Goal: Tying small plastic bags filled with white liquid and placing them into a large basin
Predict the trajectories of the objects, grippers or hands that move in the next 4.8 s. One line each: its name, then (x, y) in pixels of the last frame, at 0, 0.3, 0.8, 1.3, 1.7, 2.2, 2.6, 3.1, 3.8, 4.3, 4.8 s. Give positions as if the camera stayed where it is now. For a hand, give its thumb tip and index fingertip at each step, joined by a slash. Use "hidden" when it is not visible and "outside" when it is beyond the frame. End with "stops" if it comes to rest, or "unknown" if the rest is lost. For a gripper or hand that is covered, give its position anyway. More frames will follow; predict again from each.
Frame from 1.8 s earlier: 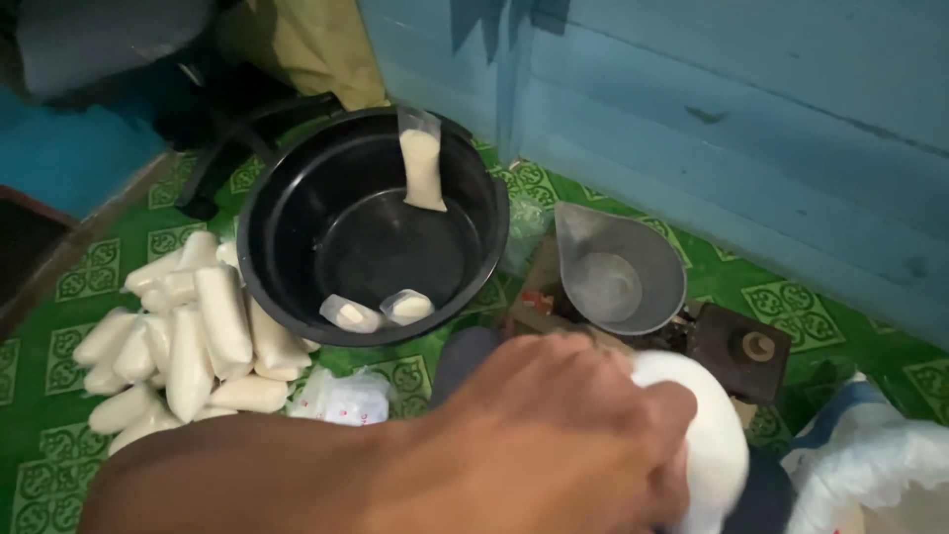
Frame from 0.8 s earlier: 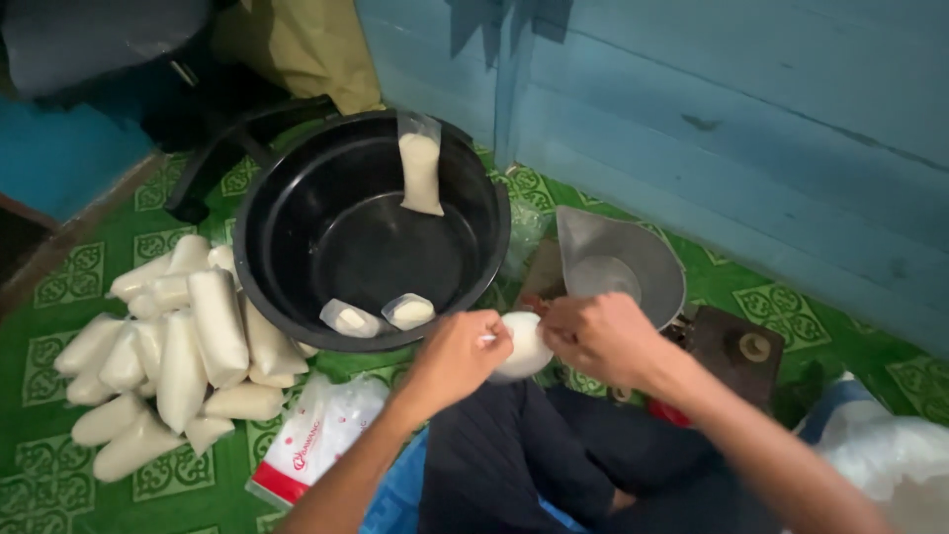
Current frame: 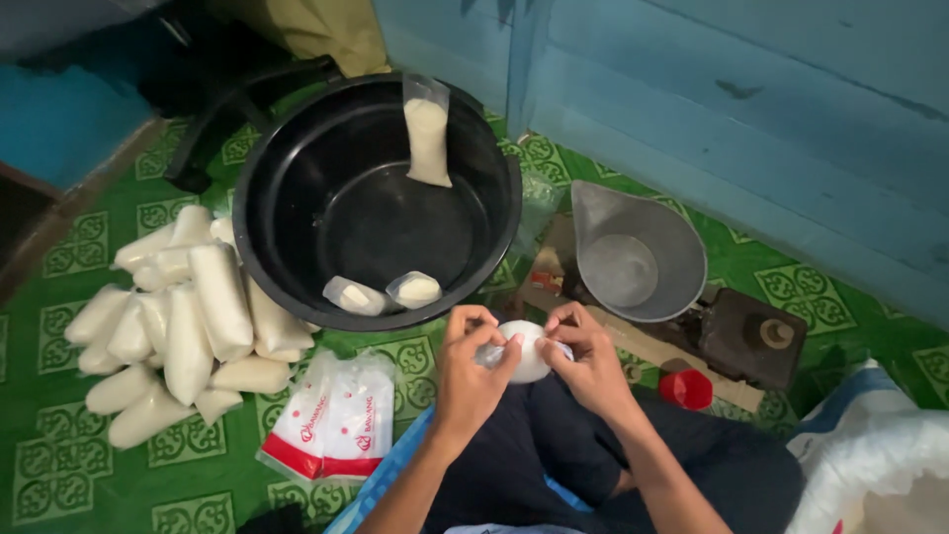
large plastic bag with white filling: (522, 352) (518, 354) (518, 347) (521, 351) (523, 349) (525, 350) (527, 353) (521, 353) (493, 348) (497, 351) (493, 344)
left hand: (516, 339)/(498, 351) (520, 335)/(498, 358) (518, 351)/(509, 348) (517, 335)/(503, 331) (523, 342)/(523, 344) (526, 340)/(524, 334) (530, 341)/(521, 328) (523, 347)/(512, 344) (496, 338)/(488, 331) (494, 325)/(486, 342) (479, 333)/(469, 337)
right hand: (538, 345)/(545, 358) (529, 341)/(540, 358) (534, 346)/(529, 354) (543, 332)/(540, 315) (528, 335)/(528, 327) (527, 338)/(526, 323) (533, 338)/(529, 340) (529, 352)/(535, 360) (496, 342)/(505, 353) (510, 332)/(511, 344) (522, 336)/(522, 339)

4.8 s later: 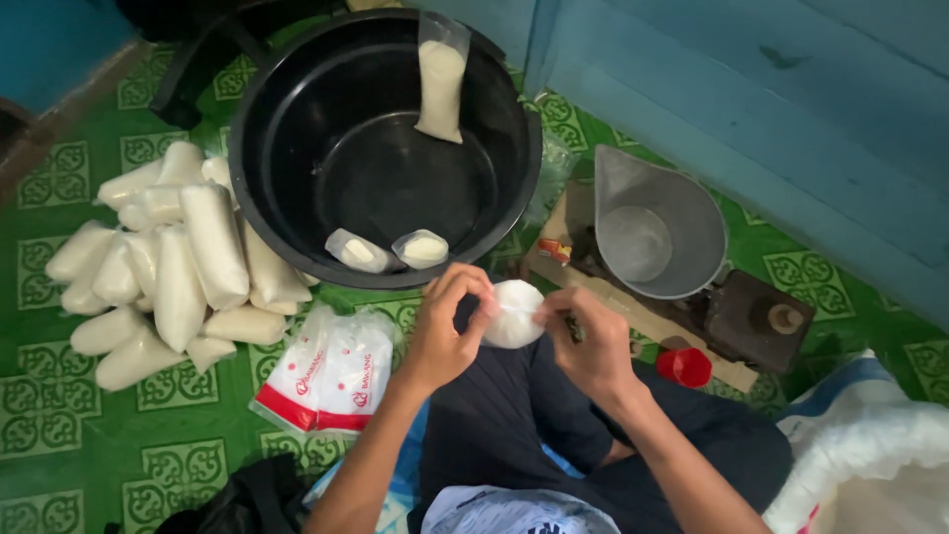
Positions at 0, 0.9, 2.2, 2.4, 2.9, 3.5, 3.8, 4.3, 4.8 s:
large plastic bag with white filling: (512, 314) (524, 323) (512, 323) (516, 326) (525, 320) (527, 321) (531, 324) (526, 330) (518, 331)
left hand: (499, 302)/(488, 305) (524, 304)/(507, 321) (511, 308)/(512, 301) (519, 314)/(514, 309) (526, 316)/(514, 320) (511, 321)/(514, 326) (523, 320)/(515, 330) (530, 316)/(512, 327) (524, 310)/(506, 296)
right hand: (541, 308)/(542, 311) (543, 303)/(554, 309) (531, 310)/(528, 305) (528, 312)/(530, 305) (532, 298)/(549, 302) (543, 288)/(559, 299) (550, 296)/(563, 304) (538, 311)/(549, 310) (531, 311)/(534, 300)

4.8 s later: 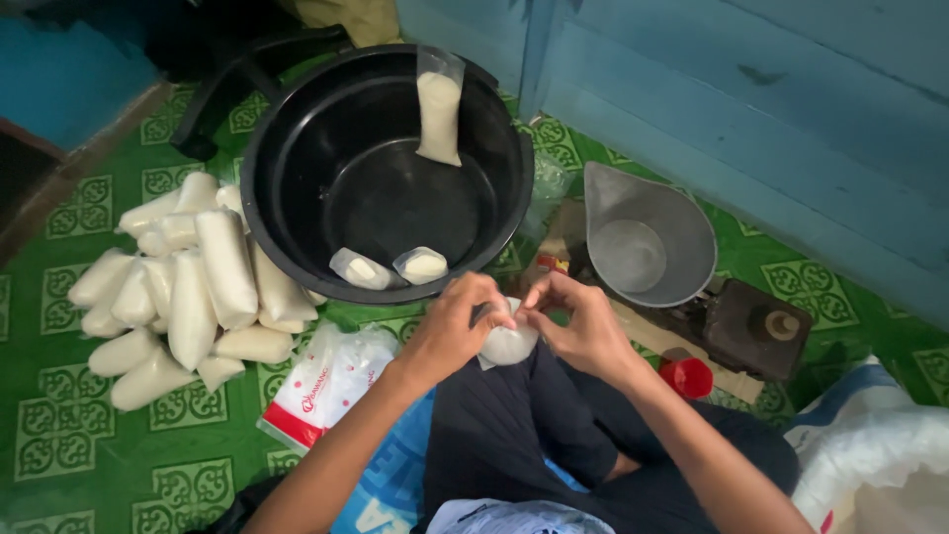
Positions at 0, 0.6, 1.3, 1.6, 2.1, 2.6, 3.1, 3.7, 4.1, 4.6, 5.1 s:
left hand: (514, 317)/(495, 304) (527, 319)/(508, 284) (520, 313)/(509, 325) (520, 322)/(510, 336) (511, 331)/(515, 347) (492, 325)/(500, 350) (501, 315)/(500, 328) (519, 317)/(509, 319) (524, 322)/(510, 320) (514, 317)/(488, 304) (515, 329)/(492, 304)
right hand: (520, 317)/(521, 307) (519, 312)/(513, 312) (525, 302)/(520, 300) (537, 309)/(531, 310) (518, 316)/(533, 317) (525, 304)/(532, 309) (519, 310)/(535, 318) (517, 310)/(521, 303) (519, 311)/(513, 305) (517, 306)/(514, 310) (519, 319)/(517, 317)

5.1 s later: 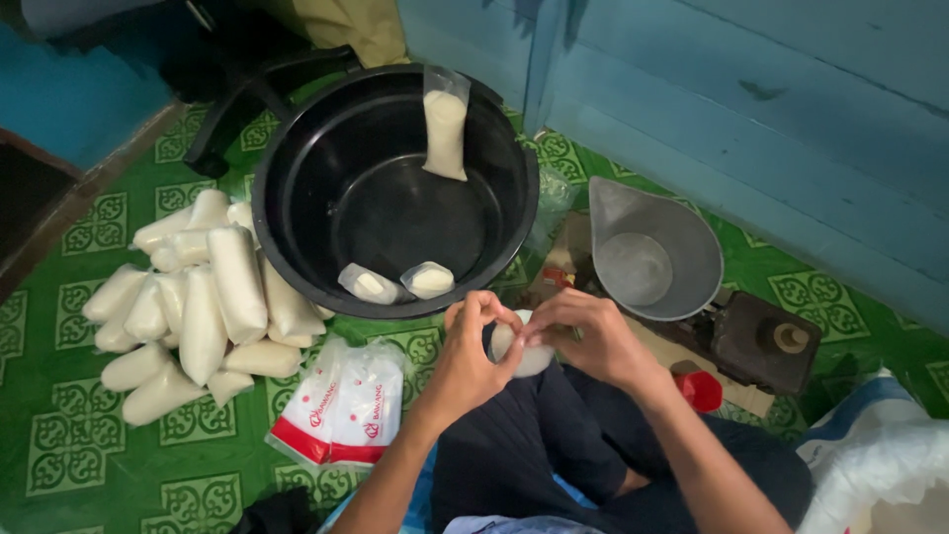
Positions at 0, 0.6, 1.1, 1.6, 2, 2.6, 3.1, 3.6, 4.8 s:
left hand: (523, 343)/(501, 318) (523, 348)/(509, 332) (527, 345)/(517, 339) (531, 348)/(527, 337) (527, 351)/(517, 340) (521, 333)/(511, 337) (506, 332)/(496, 340) (530, 348)/(521, 334) (516, 337)/(506, 345)
right hand: (527, 332)/(526, 331) (539, 346)/(536, 342) (534, 347)/(541, 348) (531, 348)/(545, 355) (530, 344)/(539, 349) (527, 339)/(534, 340) (545, 347)/(540, 348) (528, 358)/(534, 347) (537, 342)/(537, 347)

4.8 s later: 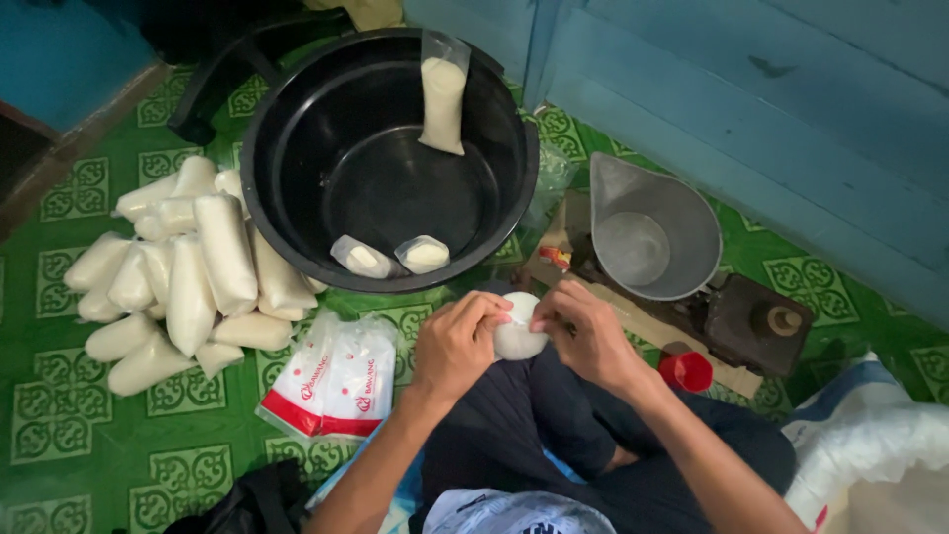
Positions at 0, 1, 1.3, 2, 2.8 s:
large plastic bag with white filling: (517, 326) (543, 329) (551, 384) (471, 459) (203, 262)
left hand: (515, 310)/(503, 319) (343, 386)/(338, 374) (328, 434)/(305, 440) (324, 407)/(284, 415) (334, 407)/(299, 412)
right hand: (535, 317)/(535, 321) (542, 339)/(544, 293) (553, 357)/(493, 344) (496, 410)/(463, 413) (145, 261)/(189, 220)

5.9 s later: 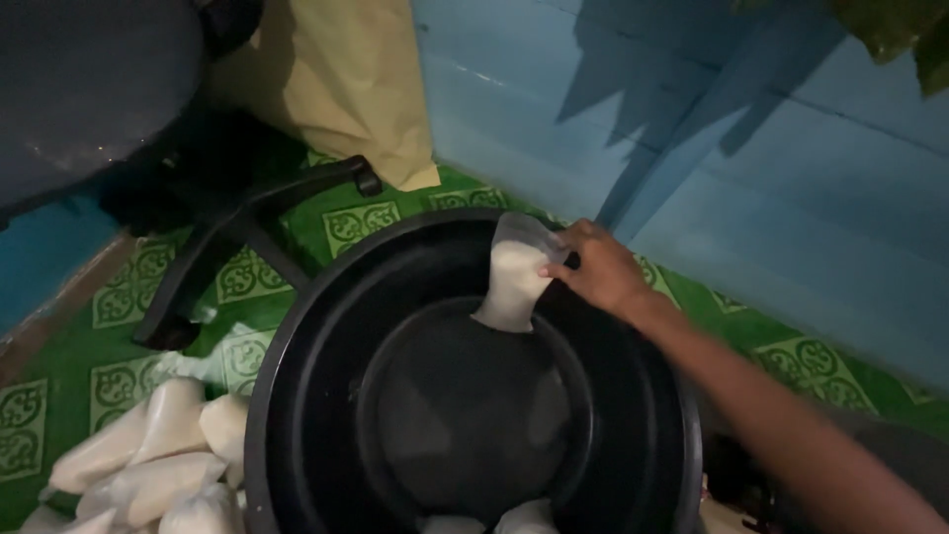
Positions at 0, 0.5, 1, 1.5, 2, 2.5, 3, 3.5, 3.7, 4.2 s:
small clear plastic bag with white filling: (516, 277) (513, 287) (539, 362) outside hidden outside outside outside outside outside
right hand: (542, 266)/(554, 240) (542, 266)/(538, 267) (565, 328)/(558, 323) outside unknown

